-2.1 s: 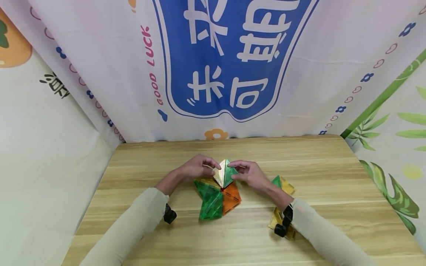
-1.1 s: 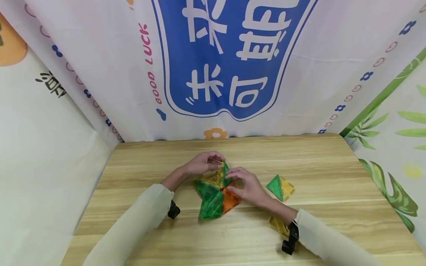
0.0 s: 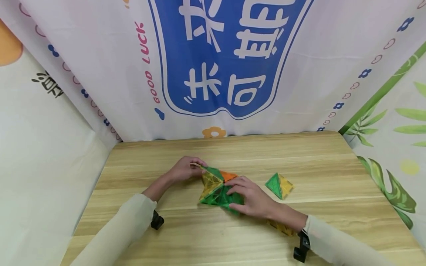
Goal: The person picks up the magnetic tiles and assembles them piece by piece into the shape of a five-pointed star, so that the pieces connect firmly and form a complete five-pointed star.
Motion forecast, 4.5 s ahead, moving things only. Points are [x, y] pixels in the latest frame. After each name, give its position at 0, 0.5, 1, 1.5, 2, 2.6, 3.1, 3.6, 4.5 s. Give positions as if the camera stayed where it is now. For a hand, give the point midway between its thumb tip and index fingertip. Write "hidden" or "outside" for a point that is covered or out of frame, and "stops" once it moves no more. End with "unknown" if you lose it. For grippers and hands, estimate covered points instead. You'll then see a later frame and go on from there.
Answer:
yellow magnetic tile pair: [282, 227] [282, 227] [282, 227] [282, 227] [280, 219] [279, 217] [280, 218] [280, 217] [260, 192]
left hand: [201, 170] [197, 175] [219, 171] [253, 196] [265, 213] [268, 214] [270, 214] [267, 217] [248, 188]
right hand: [222, 200] [231, 190] [256, 188] [271, 201] [277, 210] [277, 217] [276, 217] [276, 215] [262, 187]

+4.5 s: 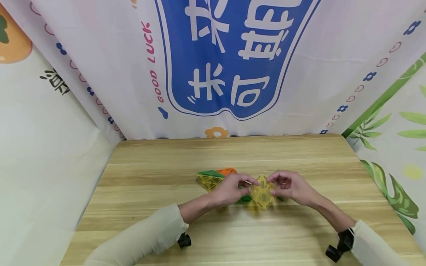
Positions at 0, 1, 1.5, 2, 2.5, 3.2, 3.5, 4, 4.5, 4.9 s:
yellow and green magnetic tile pair: [209, 178] [209, 178] [209, 178] [209, 178] [209, 179] [208, 182] [210, 187] stops
yellow magnetic tile pair: [262, 192] [226, 163] [224, 163] [223, 166] [223, 165] [220, 168] [213, 171] [208, 174] stops
left hand: [250, 188] [214, 158] [213, 160] [212, 165] [215, 154] [213, 161] [204, 166] [199, 170] [219, 168] [247, 176]
right hand: [263, 188] [226, 159] [224, 160] [222, 164] [232, 180] [239, 188] [239, 178] [237, 169] [258, 169] [275, 176]

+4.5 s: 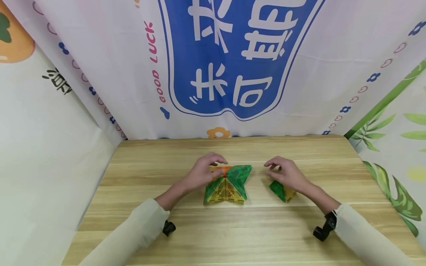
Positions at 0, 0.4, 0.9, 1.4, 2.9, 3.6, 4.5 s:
green and yellow magnetic tile pair: [282, 191] [282, 191] [282, 188] [282, 188] [264, 181] [232, 162] [224, 161]
left hand: [221, 168] [249, 177] [267, 182] [270, 187] [251, 179] [219, 159] [212, 158]
right hand: [260, 169] [277, 177] [283, 187] [281, 188] [264, 179] [231, 159] [223, 158]

